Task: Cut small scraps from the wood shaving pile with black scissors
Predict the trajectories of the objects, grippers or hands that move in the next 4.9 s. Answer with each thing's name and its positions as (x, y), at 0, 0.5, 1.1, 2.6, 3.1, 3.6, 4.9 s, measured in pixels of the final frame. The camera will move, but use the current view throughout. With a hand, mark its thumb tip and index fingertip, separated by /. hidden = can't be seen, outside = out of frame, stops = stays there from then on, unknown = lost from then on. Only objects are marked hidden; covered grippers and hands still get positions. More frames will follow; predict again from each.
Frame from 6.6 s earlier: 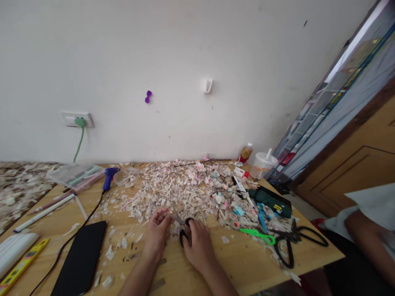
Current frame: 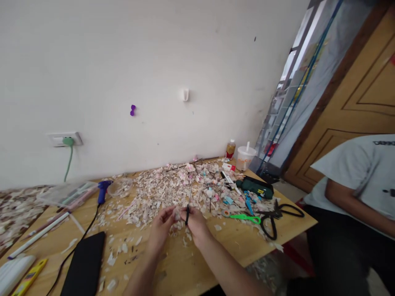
small black-handled scissors: (188, 213) (188, 218) (181, 216) (179, 225) (179, 225) (178, 224) (187, 219)
small pale shaving scrap: (178, 210) (175, 215) (169, 219) (168, 218) (166, 217) (166, 217) (175, 218)
left hand: (177, 213)/(177, 208) (173, 218)/(169, 209) (169, 218)/(165, 212) (167, 217)/(166, 216) (166, 217)/(164, 215) (164, 216)/(162, 215) (177, 220)/(174, 218)
right hand: (180, 213)/(180, 212) (179, 219)/(182, 215) (178, 225)/(180, 211) (181, 230)/(181, 229) (182, 228)/(180, 229) (181, 230)/(181, 228) (180, 221)/(181, 218)

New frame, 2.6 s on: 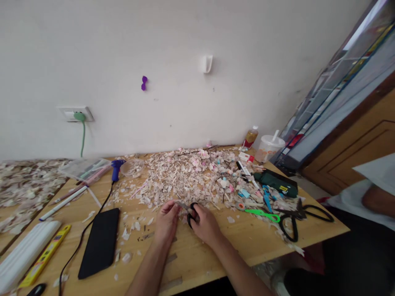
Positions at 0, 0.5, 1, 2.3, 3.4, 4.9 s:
small black-handled scissors: (189, 211) (190, 210) (189, 210) (199, 207) (188, 211) (189, 208)
left hand: (179, 204)/(177, 202) (177, 203)/(175, 200) (176, 202)/(173, 200) (189, 208)/(184, 204) (180, 204)/(179, 203) (177, 202)/(176, 202)
right hand: (192, 216)/(192, 216) (193, 215)/(191, 215) (192, 216)/(192, 214) (192, 208)/(193, 205) (192, 216)/(191, 211) (193, 215)/(190, 213)

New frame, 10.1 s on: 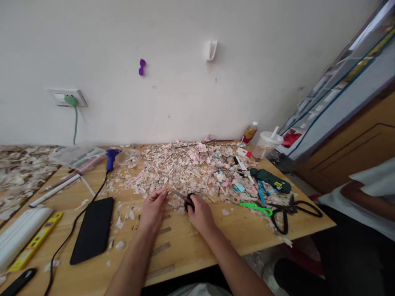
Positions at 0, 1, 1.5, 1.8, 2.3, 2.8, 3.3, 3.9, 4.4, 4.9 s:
small pale shaving scrap: (168, 192) (186, 199) (185, 199) (182, 198) (178, 200) (184, 196) (184, 197) (179, 196) (173, 195) (173, 193)
left hand: (166, 192)/(166, 191) (185, 201)/(188, 200) (184, 203)/(184, 198) (184, 200)/(183, 198) (175, 194)/(174, 196) (181, 197)/(183, 195) (183, 202)/(186, 198) (178, 198)/(177, 193) (171, 194)/(168, 192) (172, 195)/(169, 193)

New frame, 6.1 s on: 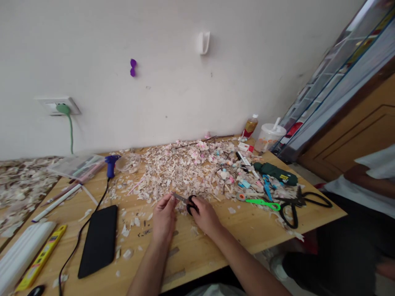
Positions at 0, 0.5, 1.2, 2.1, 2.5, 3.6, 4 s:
small black-handled scissors: (189, 203) (201, 195) (199, 193) (200, 192) (200, 192) (204, 192) (204, 191)
small pale shaving scrap: (174, 195) (173, 194) (123, 158) hidden hidden hidden hidden
left hand: (174, 197)/(173, 194) (175, 196)/(172, 194) (123, 161)/(125, 161) (169, 169)/(171, 168) (184, 164)/(180, 160) (172, 140)/(170, 143) (189, 172)/(189, 167)
right hand: (193, 208)/(189, 205) (199, 199)/(197, 194) (197, 196)/(197, 194) (198, 196)/(197, 193) (198, 196)/(197, 193) stops

